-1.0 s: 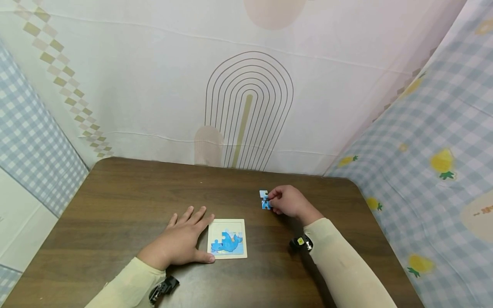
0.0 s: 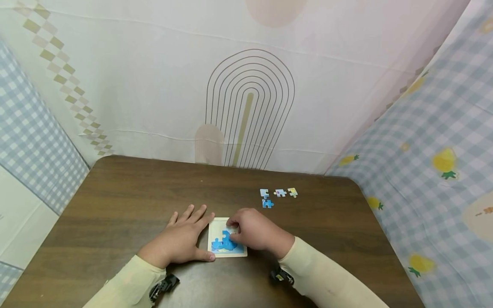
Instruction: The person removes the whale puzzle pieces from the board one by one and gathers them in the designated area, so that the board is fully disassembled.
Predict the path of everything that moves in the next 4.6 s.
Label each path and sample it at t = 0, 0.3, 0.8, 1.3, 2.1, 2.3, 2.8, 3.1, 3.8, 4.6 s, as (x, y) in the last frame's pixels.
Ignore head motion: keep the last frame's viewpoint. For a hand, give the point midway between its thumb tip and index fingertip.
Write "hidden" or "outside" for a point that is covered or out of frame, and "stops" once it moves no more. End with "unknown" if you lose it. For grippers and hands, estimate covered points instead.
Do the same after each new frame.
blue puzzle piece with white tab: (226, 234) (226, 234) (226, 235) (227, 235) (227, 239) (228, 238) (228, 235) (230, 230) (275, 199) (284, 204)
right hand: (230, 232) (229, 233) (232, 234) (232, 234) (232, 240) (232, 238) (231, 233) (234, 228) (279, 197) (287, 200)

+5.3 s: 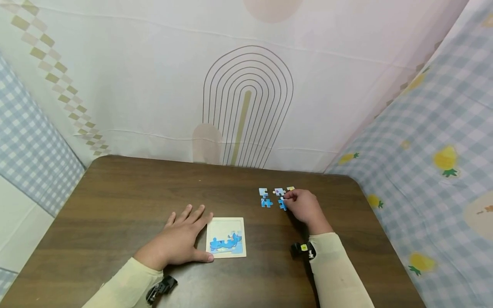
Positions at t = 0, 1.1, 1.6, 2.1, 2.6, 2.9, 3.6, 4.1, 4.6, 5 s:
right hand: (286, 200) (287, 200) (262, 209) (236, 231) (235, 236) (235, 236) (235, 235) (236, 236) (236, 239) (236, 241)

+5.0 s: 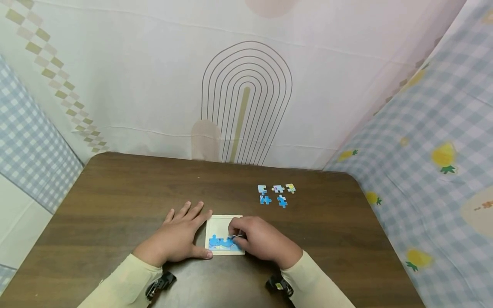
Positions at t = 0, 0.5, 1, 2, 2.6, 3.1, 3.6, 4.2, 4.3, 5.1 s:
pale blue patterned puzzle piece: (235, 235) (238, 236) (243, 230) (294, 199) stops
right hand: (235, 238) (237, 239) (247, 227) (296, 195) (295, 195) (295, 194) (278, 195) (227, 229) (222, 234) (216, 238)

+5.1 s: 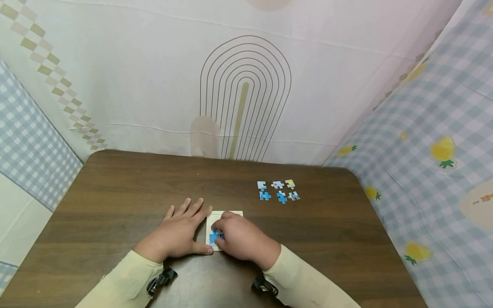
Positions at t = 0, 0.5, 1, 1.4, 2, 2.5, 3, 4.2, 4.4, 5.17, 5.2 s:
blue corner puzzle piece: (214, 239) (214, 238) (215, 237) (226, 228) (254, 214) (266, 210) stops
right hand: (216, 234) (217, 235) (218, 232) (226, 221) (254, 208) (267, 204) (268, 206) (269, 206) (268, 206) (233, 233) (232, 233)

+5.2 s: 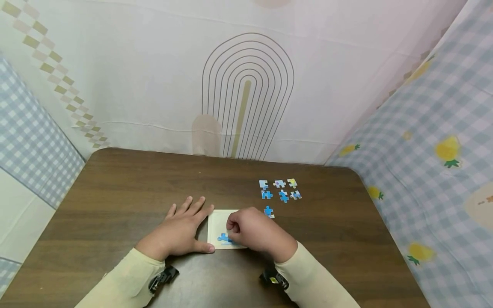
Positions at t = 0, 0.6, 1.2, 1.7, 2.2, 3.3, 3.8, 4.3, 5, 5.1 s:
blue whale-belly puzzle piece: (225, 239) (225, 239) (225, 239) (226, 239) (237, 233) (285, 200) (287, 207) stops
right hand: (234, 232) (230, 240) (230, 236) (231, 234) (241, 228) (290, 197) (293, 202) (291, 205) (277, 207) (269, 211)

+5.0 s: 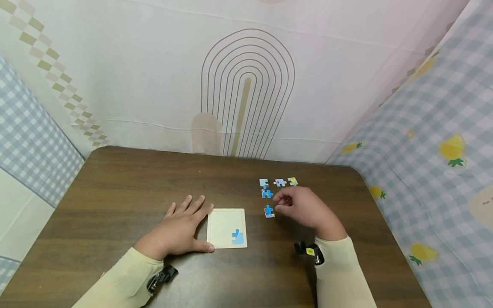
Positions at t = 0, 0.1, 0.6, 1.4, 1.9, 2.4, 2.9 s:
light blue corner puzzle piece: (238, 237) (238, 237) (238, 237) (238, 236) (254, 222) (294, 204) (304, 206)
right hand: (277, 206) (269, 210) (242, 231) (240, 233) (255, 215) (295, 197) (306, 200)

